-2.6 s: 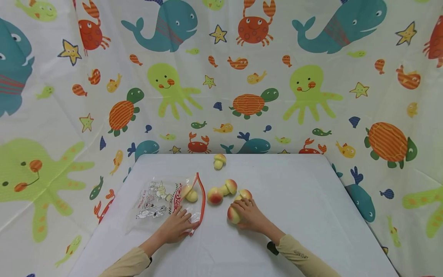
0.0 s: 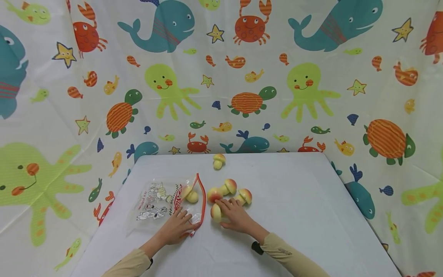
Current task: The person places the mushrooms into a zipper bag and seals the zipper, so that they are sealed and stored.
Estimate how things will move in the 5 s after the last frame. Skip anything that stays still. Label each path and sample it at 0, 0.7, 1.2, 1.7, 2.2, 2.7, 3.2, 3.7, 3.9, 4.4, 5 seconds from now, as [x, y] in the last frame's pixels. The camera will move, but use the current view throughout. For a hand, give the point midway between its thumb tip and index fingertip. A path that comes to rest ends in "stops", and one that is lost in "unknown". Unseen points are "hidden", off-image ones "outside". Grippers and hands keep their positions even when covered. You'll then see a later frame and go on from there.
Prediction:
yellow toy mushroom with reddish cap: [218, 212] [211, 208] [203, 205] [198, 202] [197, 201] [198, 204] [199, 205] [199, 206] [199, 205] [198, 203] [192, 201]
right hand: [214, 214] [207, 210] [200, 208] [195, 204] [193, 203] [194, 205] [198, 208] [200, 215] [200, 216] [198, 215] [193, 211]

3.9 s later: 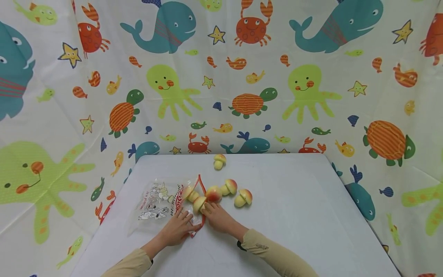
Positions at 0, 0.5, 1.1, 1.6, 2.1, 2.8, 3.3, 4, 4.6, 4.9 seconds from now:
yellow toy mushroom with reddish cap: [200, 205] [198, 203] [193, 201] [190, 200] [190, 200] [188, 198] stops
yellow toy mushroom with reddish cap: [190, 194] [189, 192] [187, 190] [185, 189] [185, 188] [182, 187] [180, 187] stops
left hand: [192, 231] [192, 231] [192, 231] [192, 230] [192, 231] [188, 229] [183, 227] [183, 228] [185, 226] [186, 226]
right hand: [201, 216] [199, 215] [194, 211] stops

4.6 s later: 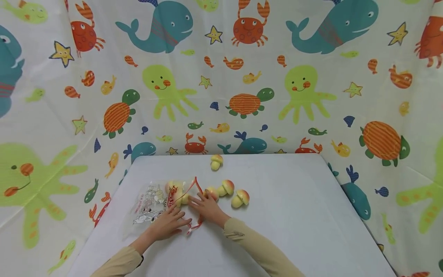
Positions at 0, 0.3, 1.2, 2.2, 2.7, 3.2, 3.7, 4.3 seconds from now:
right hand: [189, 213] [190, 212] [204, 188] [213, 170] [213, 168] [211, 167] stops

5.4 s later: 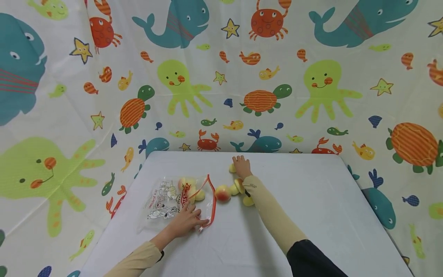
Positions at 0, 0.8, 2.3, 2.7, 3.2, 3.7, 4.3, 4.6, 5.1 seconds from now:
yellow toy mushroom with reddish cap: [236, 165] [235, 162] [229, 176] [228, 179] [224, 185] [220, 195] [214, 200] stops
right hand: [231, 162] [230, 166] [219, 180] [217, 183] [214, 186] [212, 195] [209, 202] stops

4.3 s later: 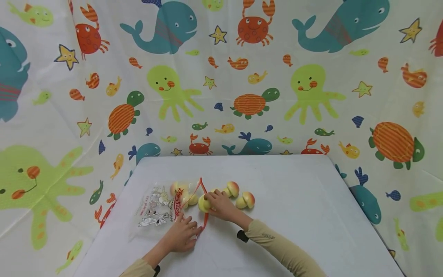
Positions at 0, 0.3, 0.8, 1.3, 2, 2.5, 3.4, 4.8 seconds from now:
yellow toy mushroom with reddish cap: [206, 203] [205, 203] [202, 204] [200, 205] [196, 205] [197, 208] [196, 209] [192, 210]
right hand: [201, 206] [201, 205] [200, 206] [198, 207] [196, 208] [199, 210] [202, 218] [196, 218]

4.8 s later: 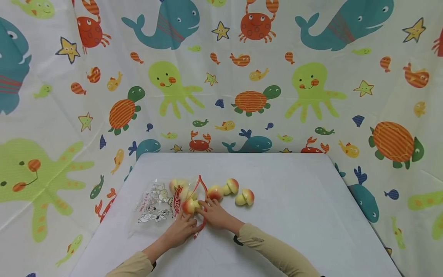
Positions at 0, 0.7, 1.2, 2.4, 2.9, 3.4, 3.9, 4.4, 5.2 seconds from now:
yellow toy mushroom with reddish cap: [192, 206] [191, 205] [189, 206] [187, 204] stops
left hand: [194, 232] [194, 232] [190, 232] [187, 229] [185, 225] [180, 220] [180, 222] stops
right hand: [196, 214] [193, 216] [192, 212] [191, 211] [190, 211] [189, 211] [188, 212] [189, 212] [202, 201]

